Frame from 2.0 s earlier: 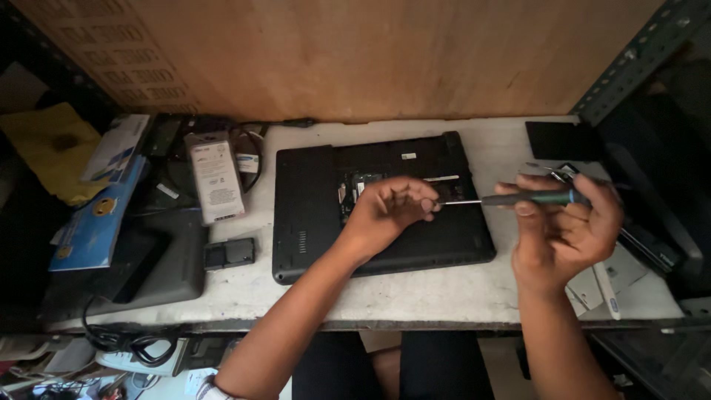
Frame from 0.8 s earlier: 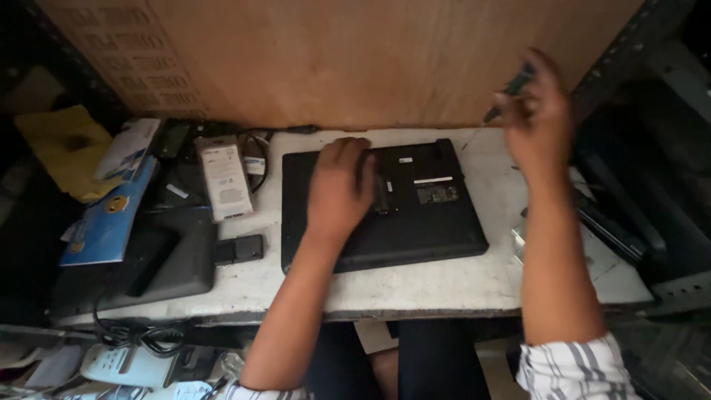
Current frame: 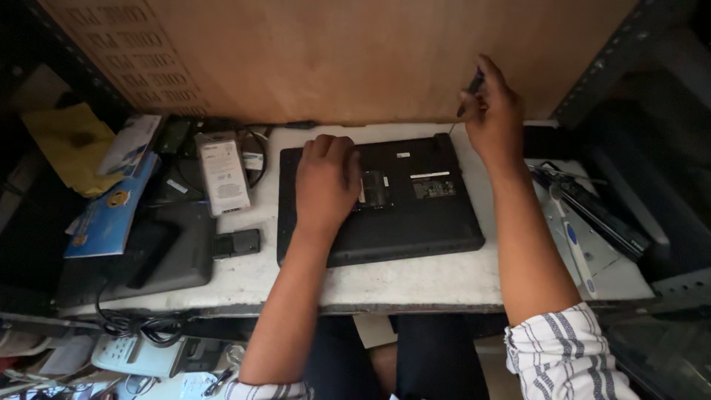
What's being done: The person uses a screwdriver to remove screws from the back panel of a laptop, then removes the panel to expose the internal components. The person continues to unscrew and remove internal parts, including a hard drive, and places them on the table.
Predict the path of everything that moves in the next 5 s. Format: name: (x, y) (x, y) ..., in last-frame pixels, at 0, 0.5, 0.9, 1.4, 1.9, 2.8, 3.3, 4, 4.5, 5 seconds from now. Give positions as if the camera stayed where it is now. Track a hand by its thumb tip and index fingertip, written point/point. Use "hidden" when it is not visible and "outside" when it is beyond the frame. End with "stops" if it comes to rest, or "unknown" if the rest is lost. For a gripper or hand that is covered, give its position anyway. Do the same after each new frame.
green-handled screwdriver: (468, 98) (469, 100) (465, 102) (463, 105) (462, 103) (464, 100) (463, 110) (462, 107) (453, 111) (398, 143)
left hand: (353, 157)/(352, 148) (350, 156)/(348, 149) (348, 157)/(345, 152) (345, 159)/(343, 154) (344, 159)/(341, 154) (345, 163)/(341, 158) (336, 166)/(334, 163) (242, 255)/(244, 254) (240, 248)/(239, 246) (278, 262)/(263, 260)
right hand: (464, 94)/(478, 56) (463, 97)/(476, 64) (467, 92)/(474, 57) (462, 98)/(470, 64) (464, 97)/(471, 64) (466, 95)/(474, 76) (466, 108)/(473, 85) (464, 112)/(476, 88) (454, 107)/(462, 83) (396, 139)/(422, 106)

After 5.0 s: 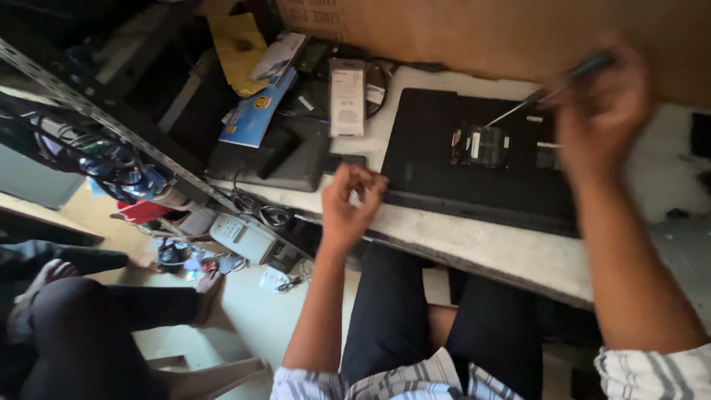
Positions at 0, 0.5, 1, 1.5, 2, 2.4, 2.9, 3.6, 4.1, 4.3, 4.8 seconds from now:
green-handled screwdriver: (552, 89) (434, 161) (427, 165) (398, 149) (381, 146) (381, 159) (381, 153) (383, 159) (386, 158) (385, 163) (388, 155)
left hand: (381, 185)/(370, 179) (394, 191)/(376, 178) (397, 192)/(378, 180) (358, 178)/(351, 160) (359, 178)/(356, 162) (388, 181)/(372, 161) (387, 170)/(379, 142) (382, 173)/(366, 137) (321, 168)/(316, 158) (326, 169)/(330, 159) (336, 163)/(342, 154)
right hand: (551, 84)/(605, 46) (436, 160)/(454, 122) (427, 166)/(439, 130) (397, 150)/(400, 108) (380, 155)/(374, 115) (376, 161)/(368, 132) (380, 155)/(368, 127) (375, 166)/(365, 138) (386, 166)/(373, 130) (384, 169)/(374, 136) (385, 165)/(377, 131)

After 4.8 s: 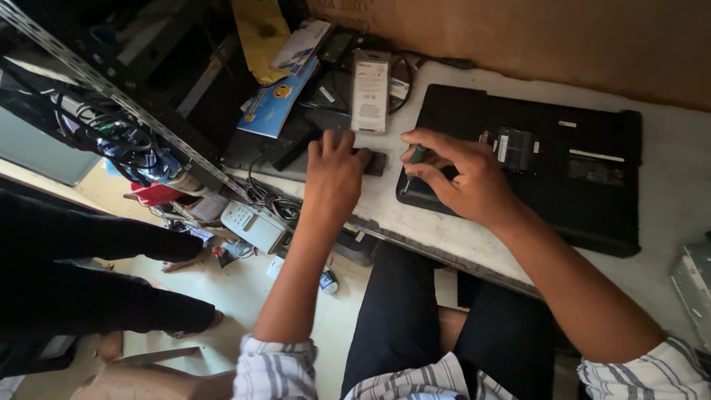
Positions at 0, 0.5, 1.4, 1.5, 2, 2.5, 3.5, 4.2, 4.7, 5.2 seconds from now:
green-handled screwdriver: (416, 161) (459, 141) (686, 203) (696, 206) outside outside outside (702, 219) (695, 226) (705, 225)
left hand: (358, 164)/(364, 155) (403, 170)/(408, 157) (583, 218)/(588, 211) (589, 220)/(595, 214) (606, 228)/(612, 226) (593, 225)/(602, 229) (580, 205)/(599, 196) (587, 216)/(602, 205) (685, 245)/(689, 221) (667, 251)/(676, 211)
right hand: (411, 171)/(407, 136) (460, 140)/(477, 95) (690, 199)/outside (698, 204)/outside outside outside outside (688, 211)/outside outside (702, 217)/outside

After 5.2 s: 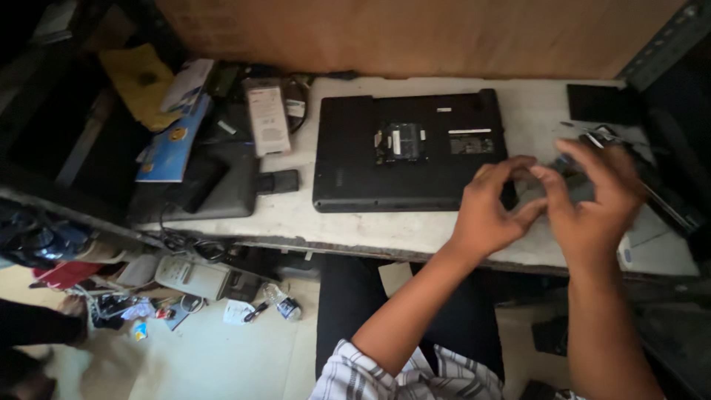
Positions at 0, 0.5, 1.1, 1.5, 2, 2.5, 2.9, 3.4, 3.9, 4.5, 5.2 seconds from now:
green-handled screwdriver: (550, 170) (534, 171) (558, 174) (521, 120) (480, 91) (430, 134) (422, 135) (424, 136) (422, 131) (406, 142) (403, 129)
left hand: (534, 198)/(530, 164) (526, 197)/(527, 179) (311, 198)/(314, 182) (284, 187)/(292, 183) (281, 174)/(284, 169) (357, 185)/(357, 170) (357, 180)/(352, 157) (357, 181)/(352, 150) (352, 180)/(346, 154) (368, 192)/(360, 164) (344, 174)/(326, 148)
right hand: (545, 164)/(558, 135) (533, 176)/(542, 147) (554, 176)/(568, 146) (525, 125)/(544, 97) (480, 97)/(508, 58) (438, 136)/(457, 93) (432, 139)/(446, 95) (431, 140)/(447, 96) (430, 127)/(451, 89) (411, 147)/(430, 104) (403, 133)/(422, 84)

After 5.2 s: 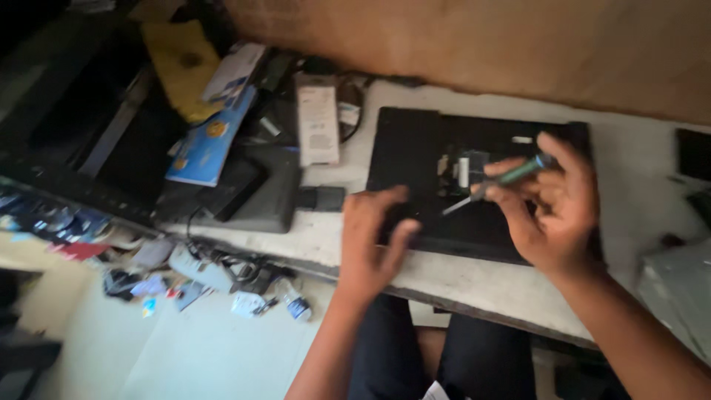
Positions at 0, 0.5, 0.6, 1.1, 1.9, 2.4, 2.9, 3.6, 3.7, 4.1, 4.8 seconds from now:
green-handled screwdriver: (500, 184) (477, 91) (474, 93) (461, 102) (473, 101) (470, 99) (478, 95) (458, 130) (451, 138) (440, 146) (429, 169)
left hand: (417, 223)/(402, 192) (369, 200)/(364, 186) (358, 201)/(358, 186) (348, 203)/(354, 190) (351, 203)/(359, 194) (350, 203)/(360, 195) (352, 204)/(362, 197) (411, 215)/(401, 188) (414, 217)/(403, 186) (410, 213)/(411, 203) (410, 213)/(411, 203)
right hand: (497, 187)/(540, 138) (476, 92)/(494, 31) (474, 94)/(489, 35) (453, 102)/(461, 55) (459, 96)/(468, 53) (457, 97)/(469, 50) (471, 97)/(484, 41) (455, 132)/(472, 68) (450, 137)/(465, 71) (436, 149)/(444, 81) (415, 185)/(424, 132)

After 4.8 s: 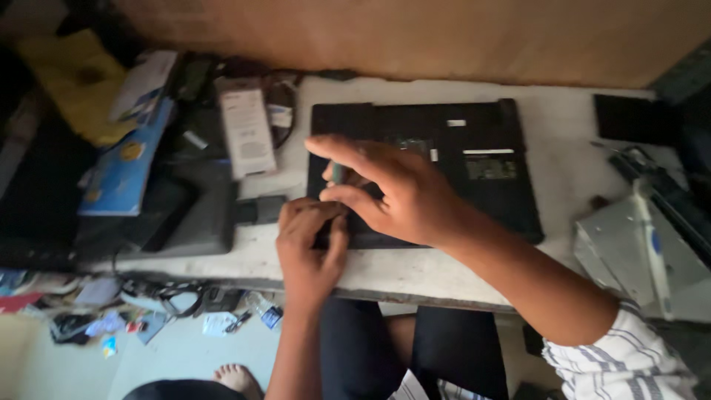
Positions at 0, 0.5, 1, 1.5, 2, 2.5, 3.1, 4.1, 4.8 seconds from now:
green-handled screwdriver: (337, 180) (488, 102) (475, 103) (472, 107) (474, 116) (478, 115) (479, 112) (480, 119) (500, 98)
right hand: (329, 197)/(319, 143) (481, 97)/(509, 41) (466, 108)/(482, 49) (472, 98)/(475, 57) (469, 96)/(477, 63) (470, 106)/(483, 64) (476, 99)/(482, 58) (480, 107)/(485, 76) (495, 94)/(520, 39)

